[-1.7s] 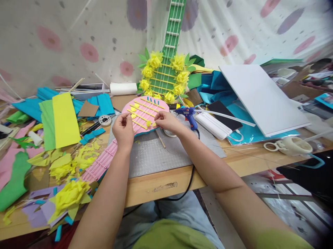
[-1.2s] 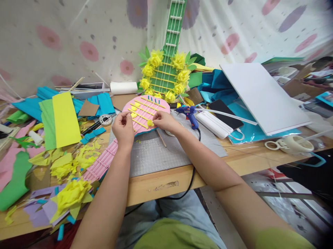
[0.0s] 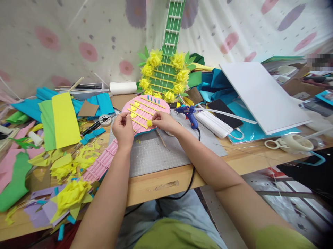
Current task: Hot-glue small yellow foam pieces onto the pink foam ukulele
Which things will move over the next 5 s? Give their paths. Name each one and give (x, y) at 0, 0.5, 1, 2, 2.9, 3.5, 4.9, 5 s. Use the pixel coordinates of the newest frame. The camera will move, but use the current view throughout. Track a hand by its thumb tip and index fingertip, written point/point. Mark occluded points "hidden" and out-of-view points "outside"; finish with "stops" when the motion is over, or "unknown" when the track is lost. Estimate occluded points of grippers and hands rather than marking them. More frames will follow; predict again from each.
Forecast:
blue hot glue gun: (188, 113) (188, 113) (188, 113) (188, 113) (190, 112) (195, 103) (173, 113) (175, 111)
small yellow foam piece: (133, 116) (133, 116) (133, 116) (133, 116) (131, 113) (136, 109) (148, 117) (148, 117)
left hand: (129, 115)/(130, 114) (128, 115)/(129, 114) (128, 115)/(129, 113) (130, 98)/(130, 98) (129, 115)/(127, 115) (137, 112)/(136, 107) (148, 121)/(145, 109) (149, 122)/(146, 110)
right hand: (152, 123)/(153, 121) (152, 127)/(152, 121) (152, 127)/(152, 120) (165, 122)/(166, 121) (187, 120)/(193, 120) (187, 108)/(187, 110) (168, 119)/(173, 124) (169, 117)/(174, 123)

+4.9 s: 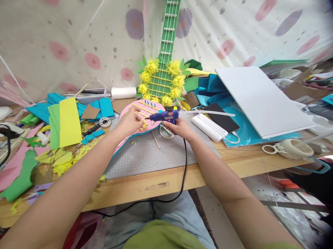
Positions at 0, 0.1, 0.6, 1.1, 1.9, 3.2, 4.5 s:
blue hot glue gun: (166, 116) (168, 115) (188, 109) (181, 114) (183, 115) stops
small yellow foam piece: (143, 120) (143, 120) (135, 121) (133, 124) (137, 127) (141, 124) hidden
left hand: (143, 124)/(141, 112) (144, 124)/(142, 113) (139, 123)/(134, 120) (135, 126)/(133, 123) (137, 130)/(136, 126) (142, 126)/(139, 124) unknown
right hand: (161, 122)/(167, 127) (163, 120)/(168, 126) (181, 112)/(184, 116) (176, 118)/(181, 119) (174, 127)/(182, 129) (173, 122)/(181, 125) (158, 125)/(160, 126)

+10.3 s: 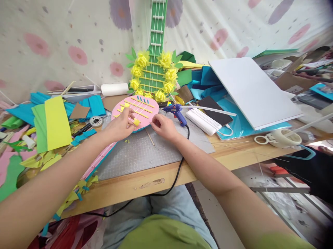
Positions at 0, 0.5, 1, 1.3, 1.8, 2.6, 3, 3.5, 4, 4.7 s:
blue hot glue gun: (176, 111) (176, 111) (176, 111) (176, 111) (176, 111) (175, 109) (173, 109) (172, 103) (157, 116) (157, 116)
small yellow foam piece: hidden hidden hidden hidden (118, 116) (118, 116) (117, 115) (125, 118) (132, 120) (133, 120)
left hand: (134, 126)/(134, 114) (134, 128)/(141, 118) (129, 125)/(136, 115) (132, 128)/(139, 119) (111, 108)/(105, 101) (116, 114)/(118, 115) (116, 113)/(116, 114) (127, 120)/(123, 118) (131, 121)/(129, 121) (131, 121)/(130, 121)
right hand: (152, 123)/(153, 124) (152, 123)/(153, 124) (152, 123)/(154, 124) (152, 123)/(153, 124) (156, 122)/(160, 123) (173, 117)/(179, 114) (171, 114)/(176, 114) (167, 107)/(168, 113) (152, 122)/(158, 125) (152, 122)/(156, 125)

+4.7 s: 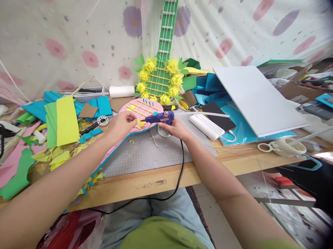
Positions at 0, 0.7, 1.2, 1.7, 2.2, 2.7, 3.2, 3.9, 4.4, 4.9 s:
blue hot glue gun: (162, 118) (163, 117) (181, 107) (181, 110) (180, 111) (179, 112) stops
small yellow foam piece: (138, 121) (140, 122) (132, 122) (134, 128) (136, 128) (139, 126) stops
left hand: (137, 121)/(135, 122) (139, 122)/(137, 123) (133, 123)/(131, 120) (133, 129)/(130, 123) (135, 132)/(135, 128) (138, 128)/(137, 129) (140, 126)/(139, 127) (140, 126)/(139, 127) (142, 127)/(139, 124) (142, 126)/(143, 118)
right hand: (157, 124)/(161, 127) (158, 122)/(164, 127) (174, 109)/(176, 113) (176, 111)/(178, 114) (175, 113)/(178, 116) (173, 114)/(177, 116) stops

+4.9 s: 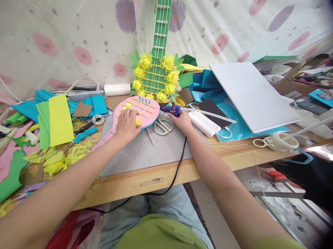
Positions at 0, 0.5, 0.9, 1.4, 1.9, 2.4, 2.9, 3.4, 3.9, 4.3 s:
left hand: (138, 124)/(138, 116) (137, 124)/(138, 114) (137, 126)/(137, 115) (138, 124)/(136, 116) (132, 128)/(131, 116) (136, 133)/(144, 126) (134, 131)/(138, 119) (135, 133)/(144, 127) (118, 114)/(117, 108) (124, 116)/(121, 116)

